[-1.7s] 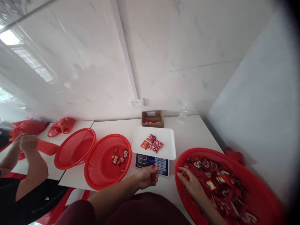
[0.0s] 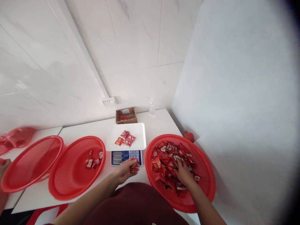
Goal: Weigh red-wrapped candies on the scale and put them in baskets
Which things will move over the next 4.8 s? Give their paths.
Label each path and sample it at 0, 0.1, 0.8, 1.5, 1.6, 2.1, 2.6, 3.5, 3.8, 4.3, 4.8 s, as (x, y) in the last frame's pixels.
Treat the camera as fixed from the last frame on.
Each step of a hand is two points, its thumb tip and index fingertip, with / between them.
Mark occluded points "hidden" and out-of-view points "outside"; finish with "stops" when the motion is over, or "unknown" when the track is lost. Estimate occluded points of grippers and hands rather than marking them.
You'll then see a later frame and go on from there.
handful of red-wrapped candies: (134, 167) (133, 167) (123, 168) (90, 173) (88, 174) (96, 172) (90, 173) (95, 168) (94, 170) (103, 166) (112, 162)
red polka-dot candy packet: (130, 140) (130, 140) (130, 140) (128, 141) (130, 141) (130, 143) (132, 142) (98, 156) stops
slim red and white candy: hidden (176, 163) (174, 159) (93, 163) (92, 164) hidden hidden hidden hidden hidden hidden
few small red and white candies: (90, 163) (90, 163) (90, 163) (90, 163) (90, 163) (90, 163) (90, 163) (90, 163) (90, 163) (90, 163) (90, 157)
left hand: (137, 160)/(136, 161) (136, 160)/(136, 161) (127, 160)/(127, 162) (94, 162)/(98, 165) (93, 164)/(98, 162) (95, 180)/(101, 166) (87, 179)/(96, 168) (98, 171)/(102, 164) (97, 172)/(101, 165) (89, 150)/(96, 151) (91, 161)/(89, 151)
right hand: (176, 169)/(177, 158) (174, 171)/(174, 161) (171, 157)/(171, 157) (124, 147)/(125, 142) (127, 143)/(128, 138) (126, 142)/(130, 139) (129, 143)/(129, 140) (115, 143)/(118, 134) (116, 142)/(118, 138) (102, 144)/(104, 142) (113, 150)/(110, 154)

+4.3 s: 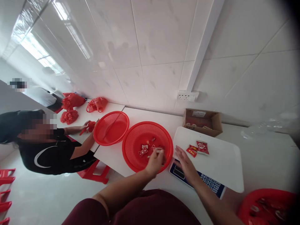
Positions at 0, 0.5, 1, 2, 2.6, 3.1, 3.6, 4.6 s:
handful of red-wrapped candies: (178, 179) (195, 184) (202, 202) (201, 198) (212, 214) (210, 208) (204, 199) (221, 219)
few small red and white candies: (144, 150) (146, 145) (148, 140) hidden (117, 135) stops
small orange candy: hidden hidden (150, 138) (150, 138) (152, 136) (136, 125) hidden hidden
left hand: (163, 149)/(166, 152) (150, 153)/(148, 141) (148, 140)/(148, 137) (123, 122)/(122, 119) (154, 138)/(156, 137) (138, 126)/(139, 123) (115, 127)/(112, 123) (202, 157)/(208, 150)
right hand: (180, 151)/(174, 145) (195, 168)/(191, 171) (204, 186)/(201, 187) (202, 182)/(198, 183) (214, 194)/(210, 196) (209, 189)/(207, 191) (203, 182)/(201, 185) (225, 200)/(219, 201)

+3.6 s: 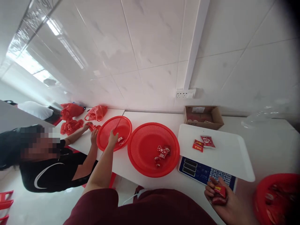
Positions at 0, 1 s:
handful of red-wrapped candies: (219, 194) (241, 212)
left hand: (118, 133)/(115, 129) (209, 152)/(213, 144)
right hand: (215, 177)/(213, 180) (240, 191)/(234, 194)

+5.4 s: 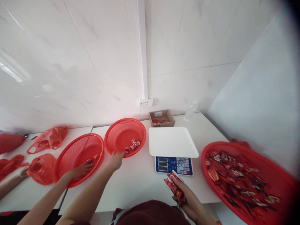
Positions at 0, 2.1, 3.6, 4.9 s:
bunch of dark red candy packets: hidden hidden (193, 173) (161, 171)
left hand: (119, 159)/(123, 153) (172, 178)/(172, 169) (185, 159)/(191, 166) (158, 163)/(162, 166)

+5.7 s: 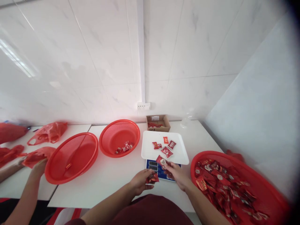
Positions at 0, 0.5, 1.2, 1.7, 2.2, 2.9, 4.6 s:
bunch of dark red candy packets: (153, 178) (156, 182) (162, 186) (190, 207) (191, 212) (193, 220) (184, 202)
left hand: (154, 169)/(154, 173) (161, 190)/(160, 179) (166, 194)/(167, 179) (173, 156)/(167, 142) (173, 149)/(172, 142) (169, 151)/(169, 146) (166, 153)/(166, 146)
right hand: (162, 164)/(162, 165) (156, 180)/(152, 176) (164, 176)/(160, 177) (187, 192)/(184, 188) unknown

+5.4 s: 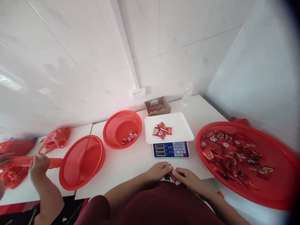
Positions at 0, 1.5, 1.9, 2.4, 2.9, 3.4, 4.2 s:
red plastic basket: (122, 129) hidden (90, 173) stops
red plastic basket: (82, 162) (82, 162) (98, 144) (110, 129) (126, 129) (122, 130) (122, 130)
small pile of red candies: (162, 131) (162, 131) (162, 131) (162, 131) (162, 131) (162, 131) (163, 123)
bunch of dark red candy packets: (173, 176) (174, 173) (173, 173) (173, 175) (174, 173) (181, 169) (188, 172)
right hand: (171, 171)/(175, 181) (171, 174)/(173, 183) (171, 175)/(173, 183) (170, 176)/(173, 184) (172, 174)/(174, 182) (177, 171)/(179, 179) (184, 173)/(187, 182)

